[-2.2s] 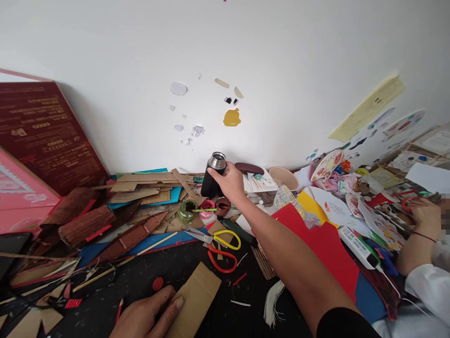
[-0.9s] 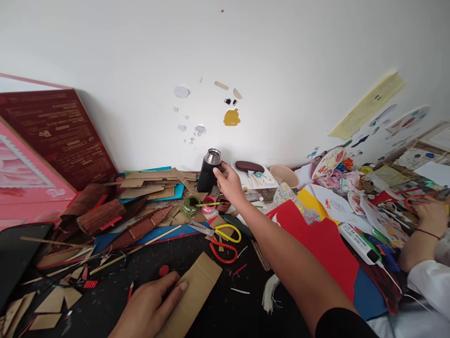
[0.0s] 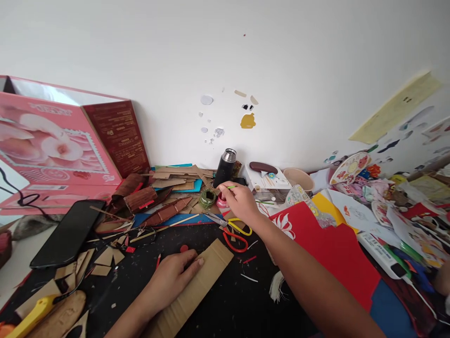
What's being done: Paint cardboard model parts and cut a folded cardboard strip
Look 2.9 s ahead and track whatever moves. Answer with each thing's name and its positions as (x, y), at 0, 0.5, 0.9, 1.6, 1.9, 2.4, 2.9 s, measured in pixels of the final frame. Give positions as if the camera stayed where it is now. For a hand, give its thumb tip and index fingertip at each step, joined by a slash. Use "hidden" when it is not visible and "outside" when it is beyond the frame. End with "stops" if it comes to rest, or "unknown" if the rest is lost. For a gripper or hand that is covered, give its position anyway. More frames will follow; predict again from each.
thin green paintbrush: (225, 189) (229, 192) (228, 192) (231, 195) (231, 199) stops
right hand: (220, 187)/(216, 195) (229, 185)/(225, 194) (228, 187)/(224, 196) (228, 191)/(226, 201) (226, 195)/(226, 205) (228, 194)/(228, 204) (230, 195)/(229, 204)

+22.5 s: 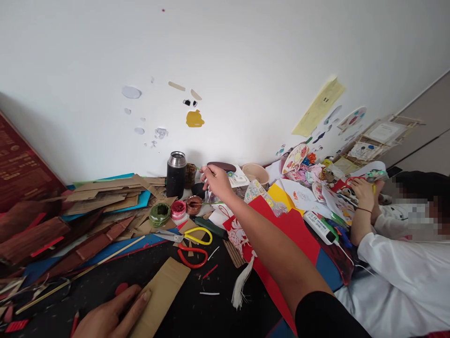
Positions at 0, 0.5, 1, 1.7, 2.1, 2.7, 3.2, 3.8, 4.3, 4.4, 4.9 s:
thin green paintbrush: (206, 178) (220, 182) (206, 205) (189, 205) (191, 212) (191, 211) (191, 212) (178, 240) (168, 247) (166, 249) (169, 242)
small red paint jar: (179, 212) (179, 212) (179, 212) (179, 212) (179, 213) (180, 211) (180, 211) (156, 240) (148, 244) stops
right hand: (203, 167)/(200, 174) (219, 168)/(214, 176) (197, 196)/(198, 210) (179, 202)/(183, 211) (176, 222)/(182, 203) (172, 220)/(180, 204) (175, 216)/(179, 206) (149, 250)/(156, 230) (144, 258)/(150, 230) (149, 257)/(155, 228) (154, 243)/(151, 245)

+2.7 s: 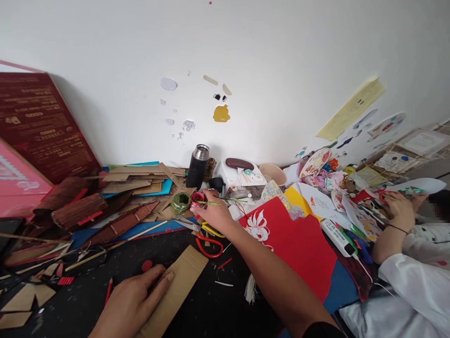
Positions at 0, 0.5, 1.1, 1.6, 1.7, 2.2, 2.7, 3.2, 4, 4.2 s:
thin green paintbrush: (208, 203) (208, 204) (198, 228) (187, 234) (185, 236) (190, 229) (194, 226) (194, 227) stops
small red paint jar: (198, 202) (198, 202) (178, 226) (170, 228) (169, 229) (168, 229) (163, 232) stops
left hand: (171, 273)/(167, 288) (171, 273)/(168, 287) (173, 271)/(175, 262) (146, 255)/(145, 231) (150, 247)/(149, 224) (173, 235)/(168, 223) (168, 236)/(164, 223) (169, 235)/(163, 225) stops
right hand: (190, 209)/(198, 195) (193, 206)/(197, 197) (172, 234)/(178, 217) (166, 241)/(172, 216) (171, 240)/(176, 215) (178, 228)/(173, 230) (184, 221)/(183, 234) (183, 222)/(180, 236) (188, 221)/(183, 236) (187, 220)/(181, 235)

